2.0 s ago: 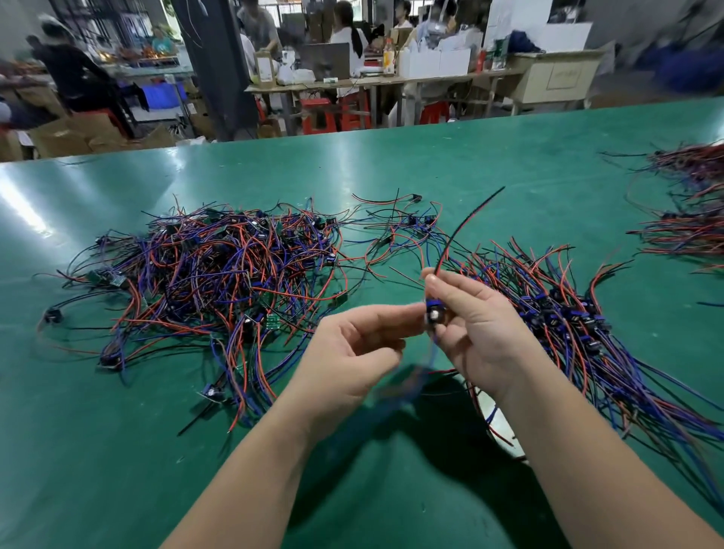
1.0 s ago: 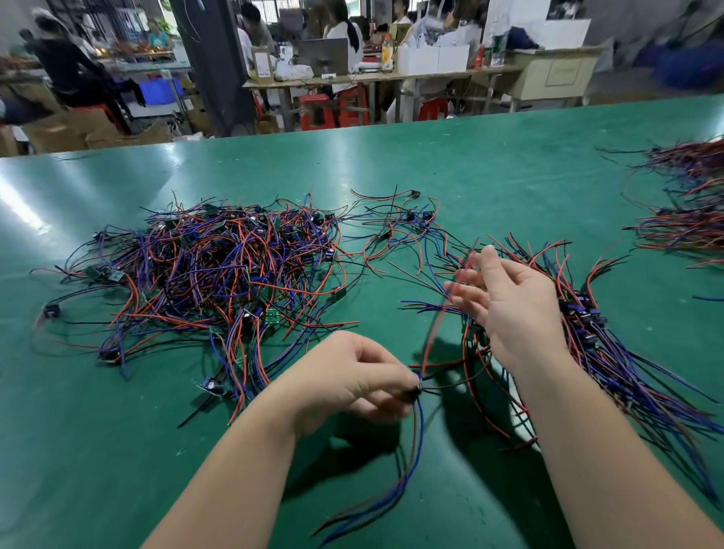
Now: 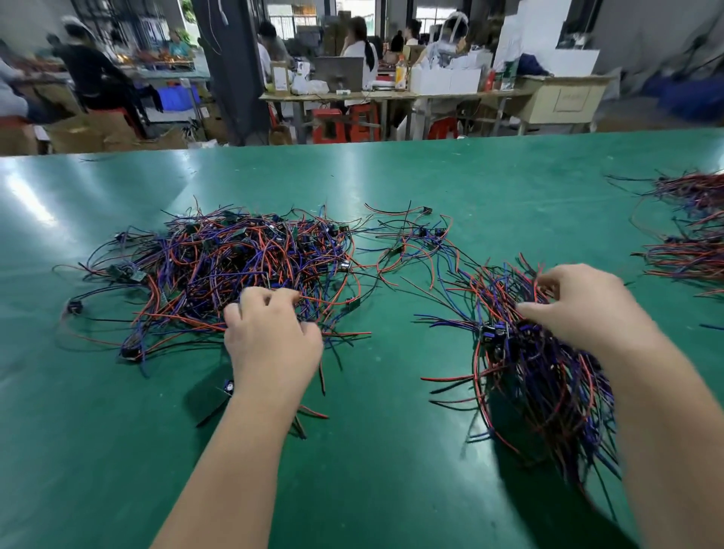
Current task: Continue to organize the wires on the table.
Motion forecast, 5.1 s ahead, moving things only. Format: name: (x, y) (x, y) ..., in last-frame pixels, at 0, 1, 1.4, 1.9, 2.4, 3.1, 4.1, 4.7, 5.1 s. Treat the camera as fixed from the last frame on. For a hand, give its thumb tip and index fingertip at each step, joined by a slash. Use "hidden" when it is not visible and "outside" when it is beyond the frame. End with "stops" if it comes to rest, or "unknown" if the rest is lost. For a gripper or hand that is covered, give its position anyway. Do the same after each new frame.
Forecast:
small circuit module with red, black and blue wires: hidden (378, 269) (419, 298) (427, 318) (399, 316) (422, 379) (422, 356) (398, 304) (424, 317)
left hand: (302, 320)/(293, 298) (364, 291)/(380, 302) (391, 310)/(405, 287) (413, 344)/(422, 351) (402, 311)/(404, 305) (435, 372)/(438, 382) (437, 353)/(436, 340) (422, 319)/(390, 297) (408, 325)/(412, 302)
right hand: (515, 302)/(536, 290) (390, 306)/(379, 299) (430, 305)/(399, 289) (418, 287)/(420, 275) (424, 292)/(415, 303) (424, 306)/(424, 313) (468, 271)/(439, 284) (411, 304)/(407, 307) (428, 302)/(418, 287)

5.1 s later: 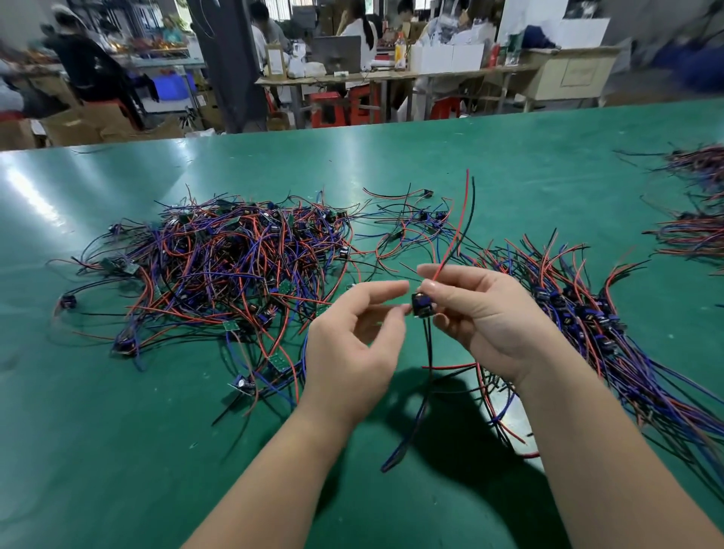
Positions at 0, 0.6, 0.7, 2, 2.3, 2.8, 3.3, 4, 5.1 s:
small circuit module with red, black and blue wires: (422, 304) (427, 350) (429, 361) (464, 269) (533, 295) hidden hidden hidden hidden
small circuit module with red, black and blue wires: hidden hidden hidden hidden hidden hidden (364, 239) (406, 317) (406, 335)
left hand: (404, 314)/(408, 289) (445, 358)/(436, 357) (448, 371)/(437, 373) (368, 300)/(377, 309) (318, 324)/(314, 303) (318, 325)/(297, 327) (358, 275)/(361, 283) (411, 311)/(418, 314) (408, 321)/(412, 314)
right hand: (425, 289)/(415, 273) (427, 291)/(426, 305) (452, 265)/(452, 277) (462, 280)/(450, 259) (525, 298)/(529, 290) (477, 282)/(471, 267) (406, 287)/(397, 297) (406, 300)/(404, 305) (471, 261)/(463, 246)

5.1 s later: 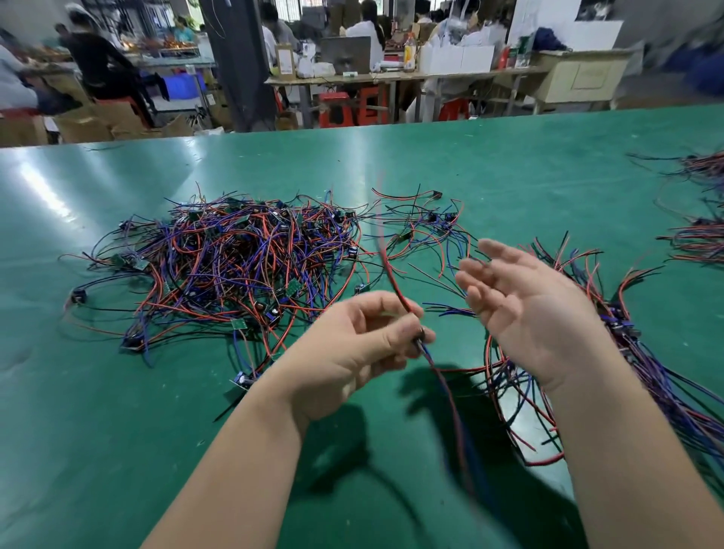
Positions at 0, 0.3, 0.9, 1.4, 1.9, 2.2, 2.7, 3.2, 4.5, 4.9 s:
small circuit module with red, black and blue wires: (417, 337) (377, 286) (442, 305) (464, 371) (436, 333) (418, 322) (557, 290) hidden hidden hidden
small circuit module with red, black and blue wires: (282, 361) (282, 361) (282, 361) (282, 361) (282, 361) (282, 361) hidden hidden (393, 285) (369, 288)
left hand: (420, 324)/(424, 316) (421, 322)/(369, 289) (413, 320)/(413, 301) (469, 390)/(460, 376) (450, 343)/(438, 341) (425, 329)/(419, 331) (342, 313)/(339, 307) (315, 347)/(310, 336) (396, 291)/(402, 288) (367, 277)/(370, 278)
right hand: (484, 263)/(476, 248) (410, 295)/(394, 285) (438, 279)/(442, 284) (482, 249)/(484, 259) (476, 265)/(469, 268) (421, 332)/(404, 311) (550, 293)/(547, 282) (436, 309)/(438, 296) (402, 296)/(402, 283) (377, 317)/(399, 334)

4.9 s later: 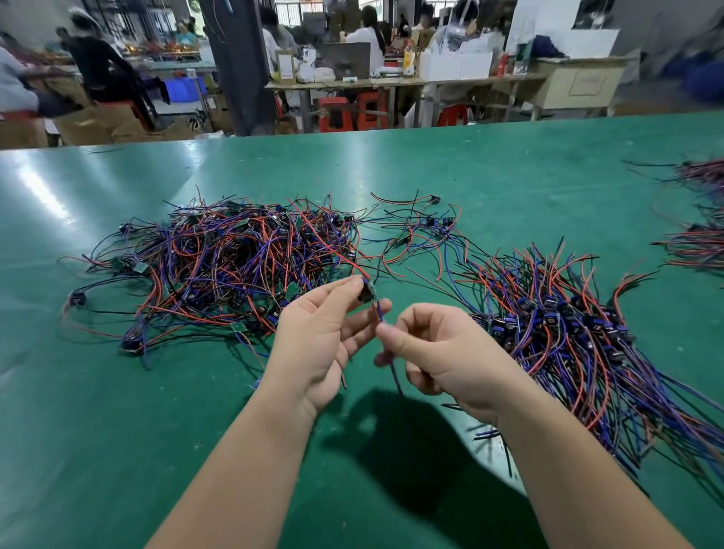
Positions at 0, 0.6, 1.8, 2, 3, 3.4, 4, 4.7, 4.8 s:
small circuit module with red, black and blue wires: (365, 291) (418, 364) (409, 291) (436, 308) (451, 405) (436, 343) (587, 307) hidden hidden
left hand: (364, 281)/(367, 281) (421, 360)/(422, 357) (425, 316)/(400, 309) (427, 338)/(427, 327) (459, 395)/(449, 389) (434, 334)/(440, 347) (415, 321)/(429, 334) (396, 333)/(405, 335) (380, 333)/(388, 337)
right hand: (373, 320)/(395, 337) (433, 280)/(433, 298) (424, 285)/(405, 290) (437, 277)/(418, 282) (629, 233)/(612, 222) (417, 355)/(406, 330) (568, 299)/(589, 322) (498, 330)/(550, 272) (483, 302)/(521, 253)

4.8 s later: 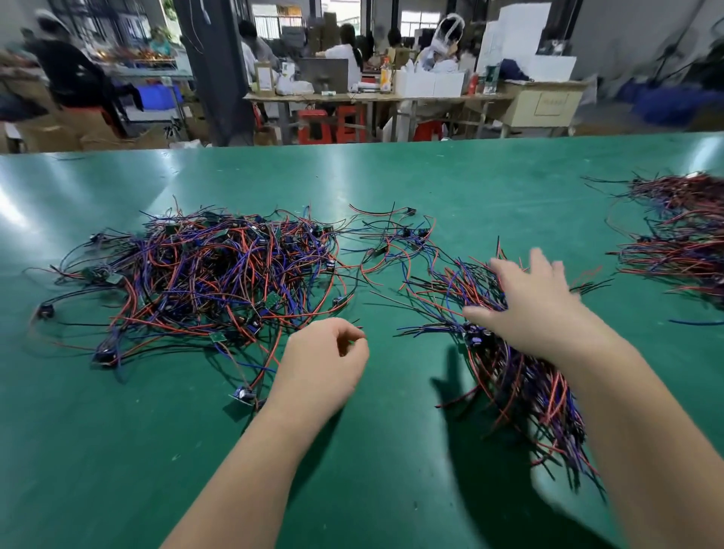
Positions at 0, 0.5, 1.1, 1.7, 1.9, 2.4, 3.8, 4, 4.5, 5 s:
small circuit module with red, black and blue wires: (244, 395) (288, 378) (348, 354) (330, 344) (350, 353) (374, 327) (390, 415) (386, 385) (353, 299) (402, 319)
left hand: (361, 339)/(368, 343) (294, 352)/(279, 341) (325, 280)/(315, 278) (349, 284)/(329, 272) (351, 284)/(336, 273) (377, 317)/(385, 322) (407, 423)/(416, 412) (398, 384)/(407, 363) (376, 302)/(351, 287) (356, 347)/(407, 317)
right hand: (457, 308)/(491, 261) (359, 334)/(362, 338) (345, 331)/(347, 332) (327, 347)/(330, 334) (334, 335)/(340, 333) (371, 304)/(377, 309) (432, 267)/(450, 289) (445, 262)/(421, 289) (375, 314)/(362, 308) (394, 289)/(407, 294)

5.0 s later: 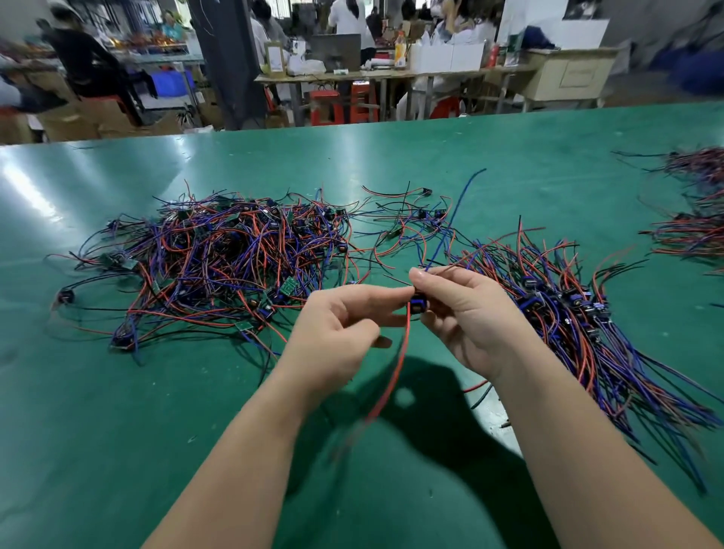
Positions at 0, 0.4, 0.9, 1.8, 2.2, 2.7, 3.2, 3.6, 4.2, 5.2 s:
small circuit module with red, black and blue wires: (416, 303) (402, 343) (422, 392) (379, 325) (405, 305) (554, 307) (557, 312) hidden hidden hidden
small circuit module with red, black and blue wires: (288, 286) (288, 286) (288, 286) (288, 286) (288, 286) (288, 286) (288, 286) (277, 267) (417, 276) (412, 310)
left hand: (368, 332)/(421, 301) (421, 349)/(404, 338) (442, 398)/(432, 394) (395, 304)/(386, 324) (393, 303)/(403, 319) (342, 285)/(351, 282) (291, 326)/(255, 313) (285, 267)/(277, 260) (406, 323)/(416, 310) (413, 307)/(421, 315)
right hand: (407, 272)/(421, 277) (395, 301)/(408, 305) (468, 243)/(474, 255) (379, 334)/(377, 305) (405, 307)/(399, 285) (557, 318)/(547, 307) (555, 317)/(560, 319) (527, 268)/(520, 260) (423, 263)/(406, 261) (410, 296)/(400, 275)

